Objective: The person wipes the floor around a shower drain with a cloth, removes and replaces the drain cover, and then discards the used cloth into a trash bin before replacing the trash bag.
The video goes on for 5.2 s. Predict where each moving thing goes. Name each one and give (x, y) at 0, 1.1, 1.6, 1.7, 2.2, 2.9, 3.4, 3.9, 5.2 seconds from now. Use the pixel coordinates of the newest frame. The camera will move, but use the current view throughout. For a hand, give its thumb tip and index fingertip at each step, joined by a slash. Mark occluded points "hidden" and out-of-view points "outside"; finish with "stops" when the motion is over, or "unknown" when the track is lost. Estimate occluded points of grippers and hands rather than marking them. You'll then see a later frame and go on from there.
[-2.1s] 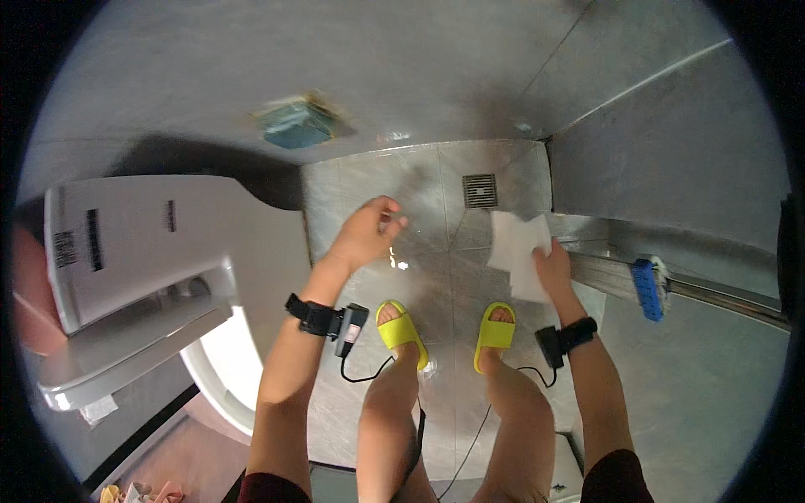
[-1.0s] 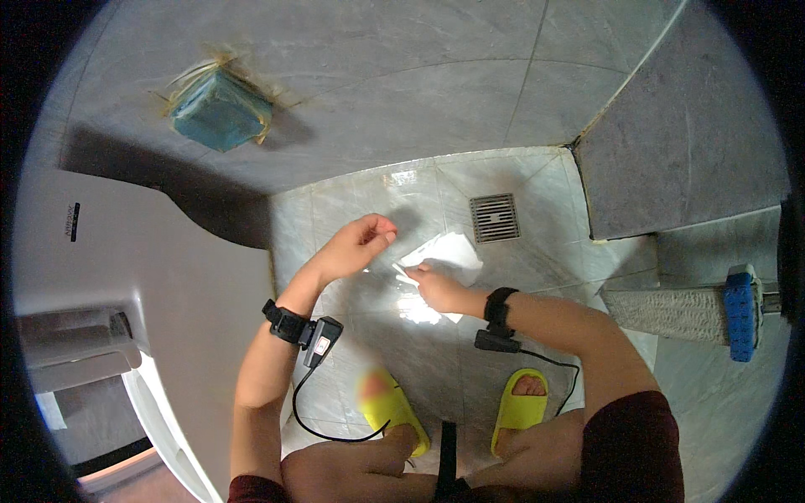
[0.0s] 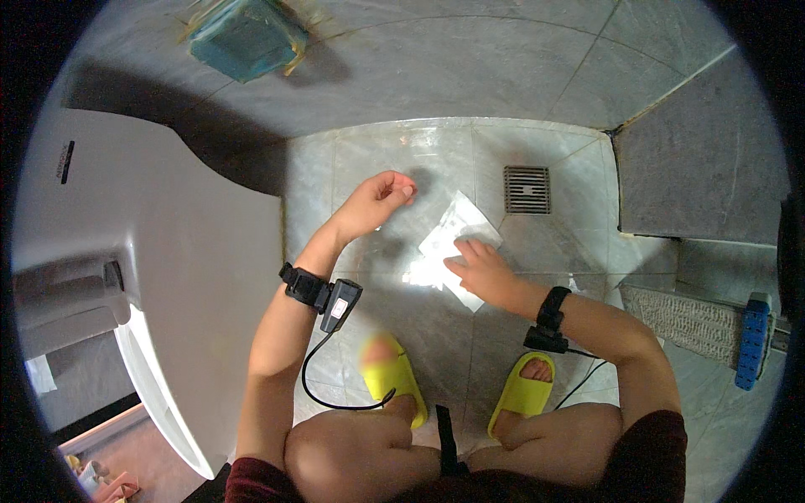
white cleaning tissue: (458, 241) (456, 222) stops
square metal drain cover: (527, 190) (525, 185) (528, 186) (539, 194) (547, 228) (556, 232) (610, 179) (585, 181) (554, 177)
left hand: (409, 189)/(414, 190) (439, 195)/(439, 187) (447, 194)/(448, 186) (451, 193)/(452, 185) (474, 195)/(475, 187) (498, 205)/(499, 197) (503, 188)/(502, 183) (526, 190)/(521, 177) (402, 193)/(396, 187)
right hand: (464, 281)/(450, 260) (540, 190)/(539, 189) (546, 195)/(548, 192) (557, 201)/(557, 199) (574, 237)/(567, 219) (576, 251)/(564, 213) (647, 171)/(598, 168) (633, 170)/(574, 167) (583, 168)/(543, 166)

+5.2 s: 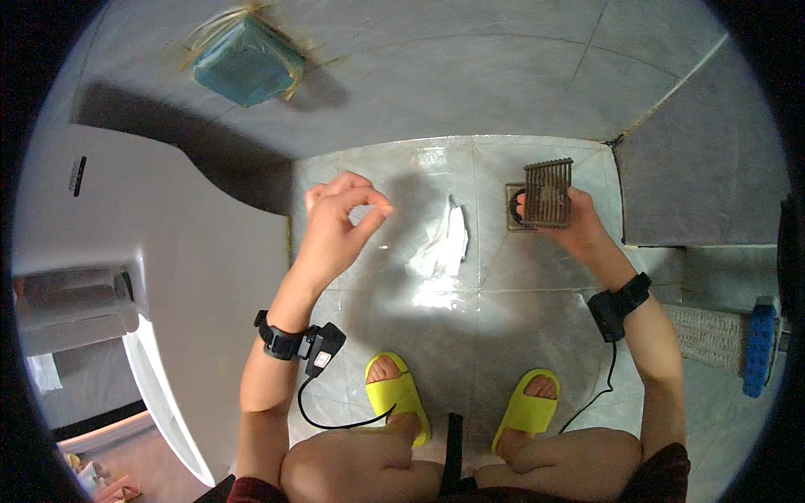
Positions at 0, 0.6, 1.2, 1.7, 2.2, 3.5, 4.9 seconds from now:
square metal drain cover: (547, 194) (549, 206) (590, 183) (595, 186) (596, 191) (593, 189) (519, 207)
left hand: (389, 215)/(383, 210) (426, 252)/(421, 246) (458, 216)/(463, 201) (544, 207)/(547, 206) (554, 203)/(552, 205) (532, 178)/(534, 173) (416, 236)/(411, 235)
right hand: (571, 182)/(533, 183) (569, 200)/(537, 190) (611, 178)/(586, 168) (616, 180)/(602, 173) (617, 183)/(604, 178) (615, 181)/(595, 174) (528, 229)/(512, 194)

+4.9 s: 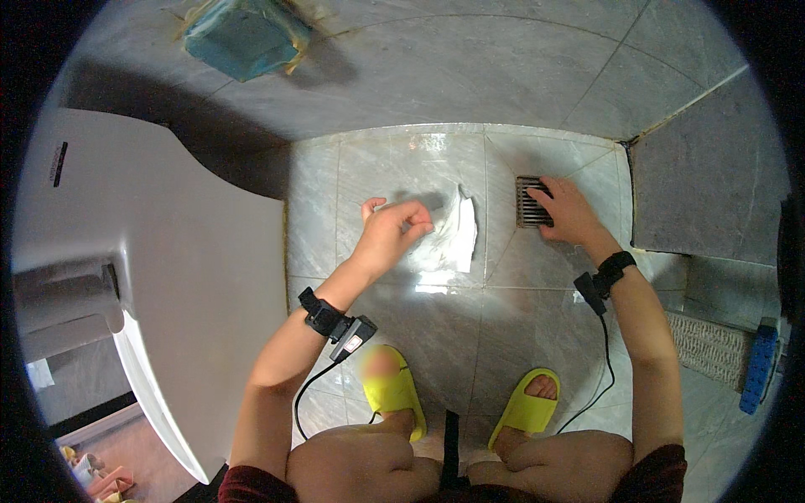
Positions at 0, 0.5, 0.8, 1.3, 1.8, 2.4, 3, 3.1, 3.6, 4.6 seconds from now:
white cleaning tissue: (452, 235) (452, 235) (450, 235) (417, 228) (528, 162) (462, 189) (523, 186) (525, 187) (512, 165) (567, 224)
left hand: (430, 230)/(425, 229) (432, 225)/(431, 225) (421, 234)/(429, 215) (388, 250)/(386, 219) (366, 215)/(372, 188) (374, 217)/(380, 192) (426, 215)/(437, 191) (428, 215)/(440, 191) (435, 221)/(444, 198) (437, 237)/(450, 213)
right hand: (547, 226)/(532, 189) (525, 219)/(523, 192) (475, 257)/(470, 236) (413, 253)/(402, 234) (516, 164)/(522, 147) (460, 203)/(460, 186) (532, 194)/(527, 184) (533, 196)/(530, 187) (524, 177)/(517, 164) (579, 227)/(576, 215)

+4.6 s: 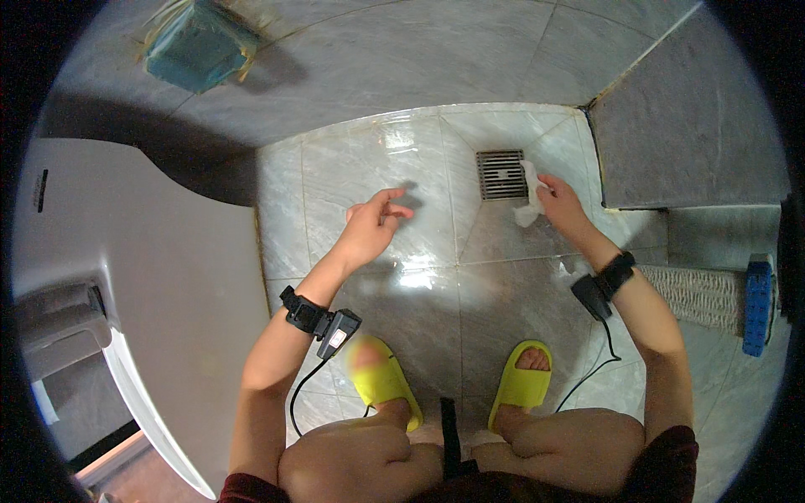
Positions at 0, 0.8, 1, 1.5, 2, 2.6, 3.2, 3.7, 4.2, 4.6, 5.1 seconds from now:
white cleaning tissue: (531, 195) (458, 214) (489, 188) (454, 273) (500, 246) (494, 218) (586, 178) (481, 230) (488, 205) (381, 226) (64, 380)
left hand: (391, 217)/(402, 193) (386, 219)/(396, 194) (386, 218)/(396, 194) (385, 216)/(394, 192) (381, 220)/(390, 197) (387, 222)/(397, 198) (386, 219)/(397, 196) (388, 216)/(397, 202) (348, 247)/(356, 276) (225, 326)/(257, 351) outside
right hand: (537, 191)/(534, 181) (480, 233)/(465, 216) (495, 209)/(484, 190) (475, 287)/(462, 284) (514, 259)/(499, 241) (504, 227)/(499, 217) (586, 182)/(583, 169) (491, 240)/(485, 224) (499, 214)/(495, 194) (404, 234)/(392, 192) (57, 393)/(59, 358)

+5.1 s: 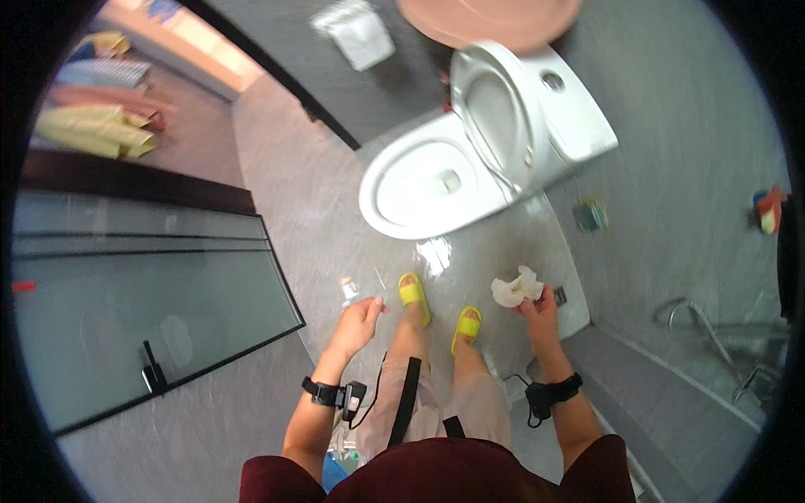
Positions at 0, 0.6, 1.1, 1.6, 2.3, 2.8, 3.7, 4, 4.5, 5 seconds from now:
white cleaning tissue: (517, 288) (336, 191) (271, 124) (285, 87) hidden hidden hidden hidden hidden hidden
gray trash bin ring: hidden (328, 87) (328, 87) (328, 87) (328, 87) (328, 87) (328, 87) (344, 87) (331, 80) (312, 135)
left hand: (381, 298)/(384, 310) (245, 285)/(259, 290) (194, 219)/(205, 224) (176, 161)/(184, 167) (215, 58)/(217, 67) (258, 18)/(258, 25) (335, 49)/(336, 50) (350, 67)/(355, 66) (339, 56)/(342, 55) (369, 55)/(367, 63)
right hand: (522, 299)/(525, 285) (343, 200)/(345, 188) (271, 128)/(277, 124) (283, 91)/(289, 90) (311, 81)/(325, 84) (305, 82)/(314, 87) (299, 93)/(300, 101) (322, 98)/(321, 106) (309, 95)/(308, 101) (294, 128)/(293, 120)

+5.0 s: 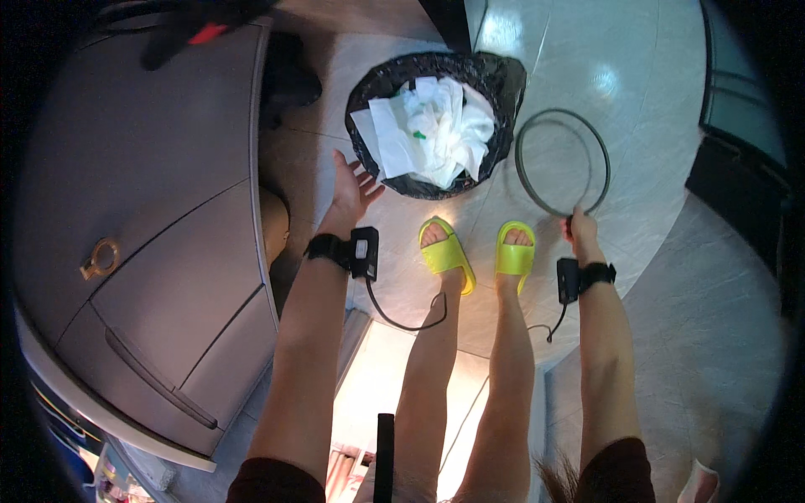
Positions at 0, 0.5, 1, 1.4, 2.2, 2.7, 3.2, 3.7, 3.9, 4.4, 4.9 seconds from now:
gray trash bin ring: (562, 163) (552, 158) (553, 155) (553, 155) (552, 154) (589, 185) (611, 213) (615, 207) stops
black trash bag with paper waste: (431, 127) (426, 131) (411, 144) (353, 164) stops
left hand: (335, 151)/(362, 162) (340, 148)/(369, 138) (309, 169)/(323, 162) (281, 191)/(290, 178) (496, 245)/(504, 220) (516, 234)/(521, 212) (505, 235)/(506, 220) (489, 253)/(484, 239) (495, 254)/(491, 239) (499, 257)/(496, 241) (500, 253)/(499, 238)
right hand: (577, 205)/(565, 219) (552, 188)/(544, 201) (504, 122)/(498, 121) (419, 191)/(412, 169) (549, 197)/(544, 209) (570, 201)/(569, 205) (593, 241)/(589, 246) (543, 163)/(556, 145) (516, 202)/(521, 180) (518, 182)/(521, 160) (540, 180)/(548, 157)

